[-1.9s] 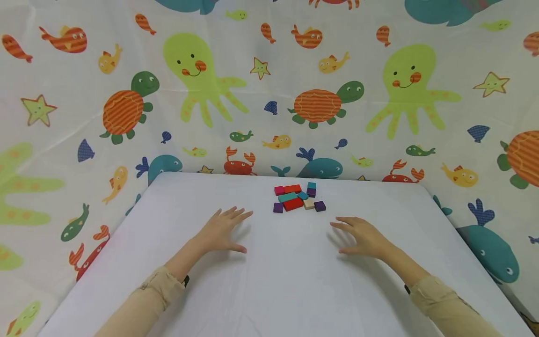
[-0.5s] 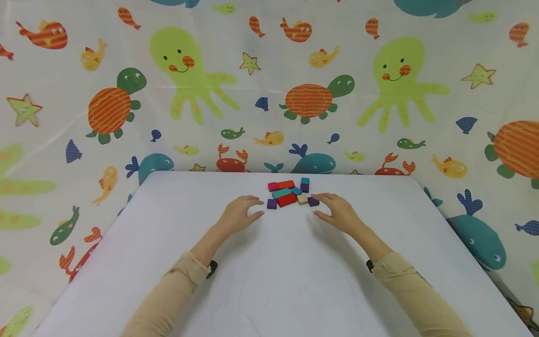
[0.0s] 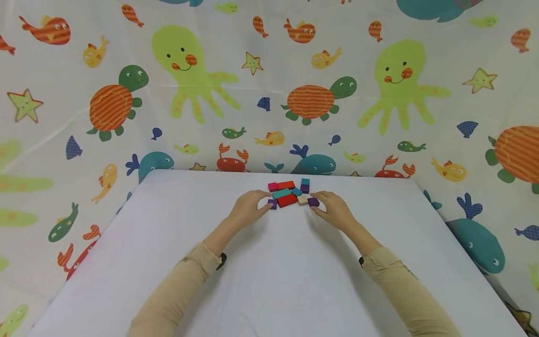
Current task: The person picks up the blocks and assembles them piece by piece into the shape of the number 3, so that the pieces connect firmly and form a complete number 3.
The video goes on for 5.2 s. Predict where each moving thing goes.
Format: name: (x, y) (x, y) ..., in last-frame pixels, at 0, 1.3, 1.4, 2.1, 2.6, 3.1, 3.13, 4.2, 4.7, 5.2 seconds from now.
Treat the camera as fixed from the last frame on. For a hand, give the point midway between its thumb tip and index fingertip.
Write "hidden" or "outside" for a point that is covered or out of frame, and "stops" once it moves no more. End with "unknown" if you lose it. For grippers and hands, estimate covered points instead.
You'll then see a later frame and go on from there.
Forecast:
left hand: (267, 202) (269, 192) (270, 193) (274, 194) (275, 195) (274, 196) (274, 196) (275, 193) stops
right hand: (307, 203) (298, 194) (297, 194) (297, 191) (294, 194) (293, 194) (293, 194) (292, 193) (296, 189) (299, 188)

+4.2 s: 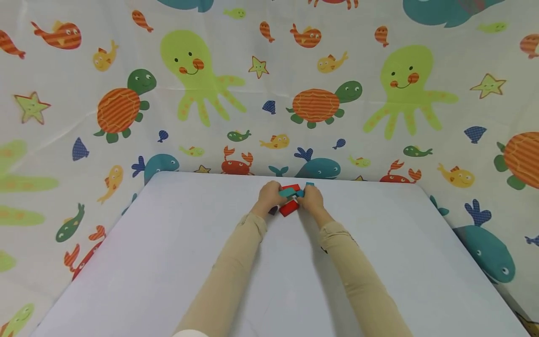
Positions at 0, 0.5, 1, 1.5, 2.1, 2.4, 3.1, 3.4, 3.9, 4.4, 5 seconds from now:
long teal block: (287, 192) (287, 190) (283, 192) (280, 196) (276, 199) (275, 202) (279, 213) (279, 219) (279, 224) (278, 227) (281, 231)
small blue block: (300, 193) (303, 190) (305, 189) (305, 192) (307, 196) (307, 198) (309, 206) (306, 213) (302, 220) (300, 225) (299, 231)
left hand: (279, 196) (280, 193) (276, 195) (273, 199) (269, 201) (269, 206) (272, 215) (271, 222) (271, 227) (270, 230) (272, 233)
right hand: (296, 197) (300, 193) (303, 191) (303, 194) (305, 197) (304, 200) (306, 208) (304, 215) (298, 223) (296, 226) (295, 233)

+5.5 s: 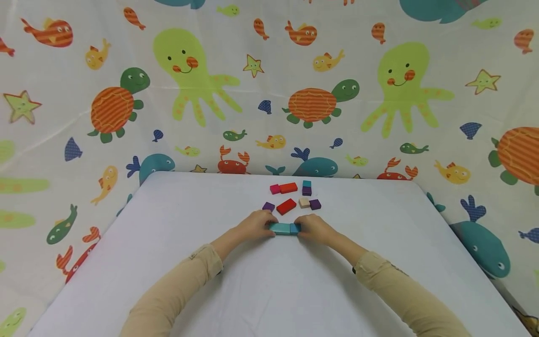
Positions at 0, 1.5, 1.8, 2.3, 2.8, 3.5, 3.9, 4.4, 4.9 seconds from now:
right hand: (291, 231) (290, 231) (290, 231) (290, 231) (290, 231) (291, 228) (295, 222) (300, 212) (296, 201)

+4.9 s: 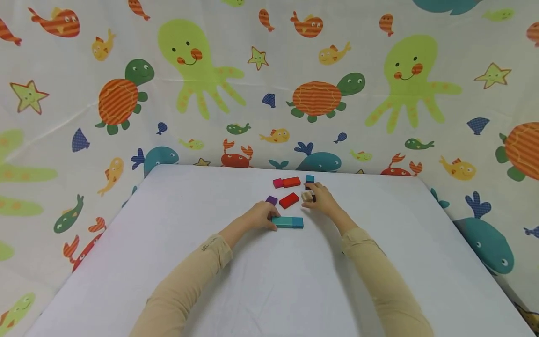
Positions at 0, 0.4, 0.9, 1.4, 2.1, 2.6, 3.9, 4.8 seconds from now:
small beige block: (307, 197) (307, 196) (307, 197) (305, 197) (302, 198) (301, 202) (302, 212) (302, 211)
right hand: (299, 195) (299, 196) (303, 198) (301, 198) (298, 200) (297, 204) (297, 214) (298, 213)

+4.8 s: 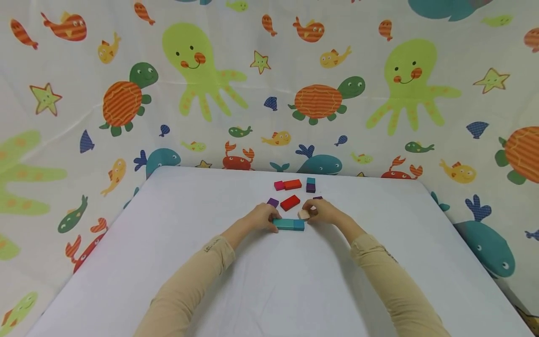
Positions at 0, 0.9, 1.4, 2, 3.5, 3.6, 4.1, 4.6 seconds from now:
small purple block: (318, 198) (318, 198) (318, 200) (317, 200) (312, 219) (311, 220) (308, 233) (305, 236)
right hand: (301, 217) (314, 203) (314, 201) (316, 203) (309, 222) (309, 224) (305, 236) (303, 237)

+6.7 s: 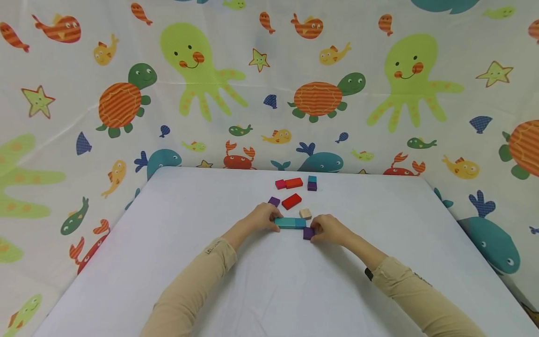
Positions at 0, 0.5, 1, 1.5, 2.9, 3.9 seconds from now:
right hand: (306, 236) (309, 227) (311, 215) (314, 203) (310, 188) (307, 189)

